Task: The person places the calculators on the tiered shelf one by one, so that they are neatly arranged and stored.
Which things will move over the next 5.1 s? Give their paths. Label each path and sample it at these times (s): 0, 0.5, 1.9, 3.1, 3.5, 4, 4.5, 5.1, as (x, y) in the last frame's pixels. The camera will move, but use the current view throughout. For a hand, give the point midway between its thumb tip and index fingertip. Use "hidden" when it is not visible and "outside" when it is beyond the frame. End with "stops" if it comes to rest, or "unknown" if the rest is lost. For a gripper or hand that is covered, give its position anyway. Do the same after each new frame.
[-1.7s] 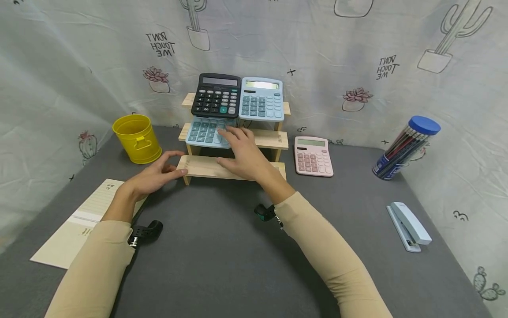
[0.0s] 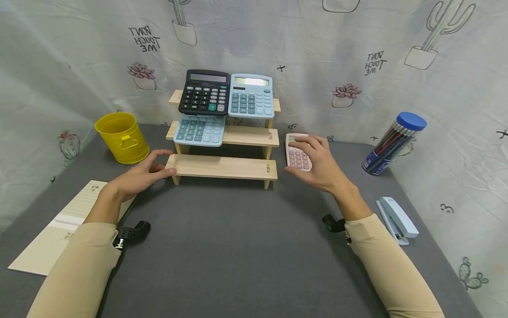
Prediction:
pink calculator: (304, 153) (304, 153) (303, 152) (305, 151) (308, 151) (312, 153) (305, 158) (287, 158)
right hand: (286, 157) (295, 151) (291, 143) (301, 146) (303, 146) (307, 150) (300, 159) (282, 162)

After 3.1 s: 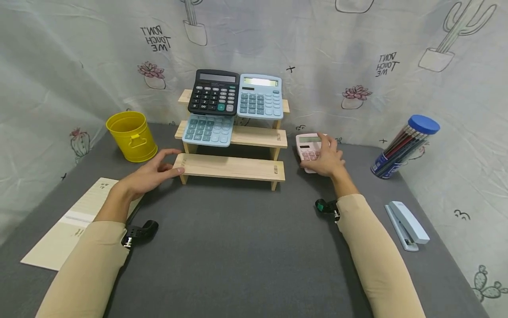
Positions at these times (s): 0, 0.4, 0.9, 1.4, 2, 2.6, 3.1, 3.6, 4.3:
pink calculator: (314, 153) (317, 153) (321, 155) (314, 160) (297, 159) (272, 155) (262, 149) (259, 137) (256, 136)
right hand: (309, 147) (311, 148) (316, 152) (309, 161) (290, 163) (266, 165) (257, 157) (250, 143) (251, 142)

